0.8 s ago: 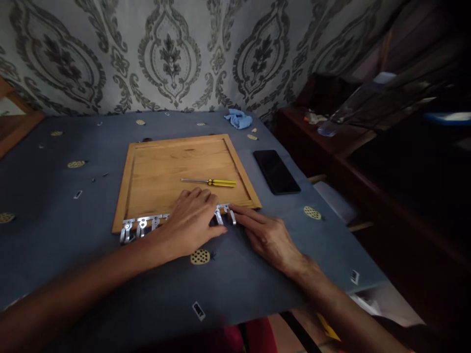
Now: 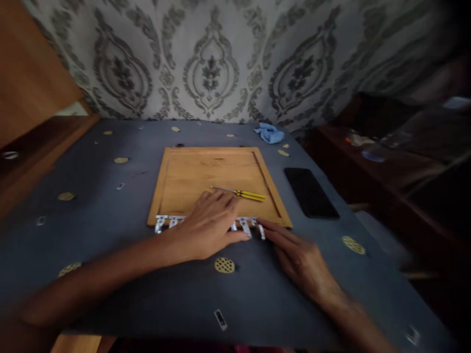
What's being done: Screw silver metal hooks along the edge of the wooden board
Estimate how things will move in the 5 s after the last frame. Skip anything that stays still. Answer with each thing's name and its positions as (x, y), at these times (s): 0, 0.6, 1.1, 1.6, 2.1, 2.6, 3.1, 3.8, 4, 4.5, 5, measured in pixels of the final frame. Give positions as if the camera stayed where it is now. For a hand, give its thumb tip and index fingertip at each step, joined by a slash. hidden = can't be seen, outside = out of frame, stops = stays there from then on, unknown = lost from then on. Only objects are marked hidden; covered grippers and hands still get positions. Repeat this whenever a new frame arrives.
small metal screw: hidden hidden hidden (239, 193) (260, 214) (260, 215) (260, 217) hidden hidden hidden hidden
left hand: (246, 236)/(240, 213) (132, 172)/(130, 172) (130, 176)/(131, 182) (237, 193)/(236, 198) (258, 211)/(251, 219) (259, 212)/(253, 219) (259, 212)/(253, 219) (261, 214)/(257, 217) (265, 222)/(264, 215) (259, 239)/(262, 207) (260, 237)/(258, 208)

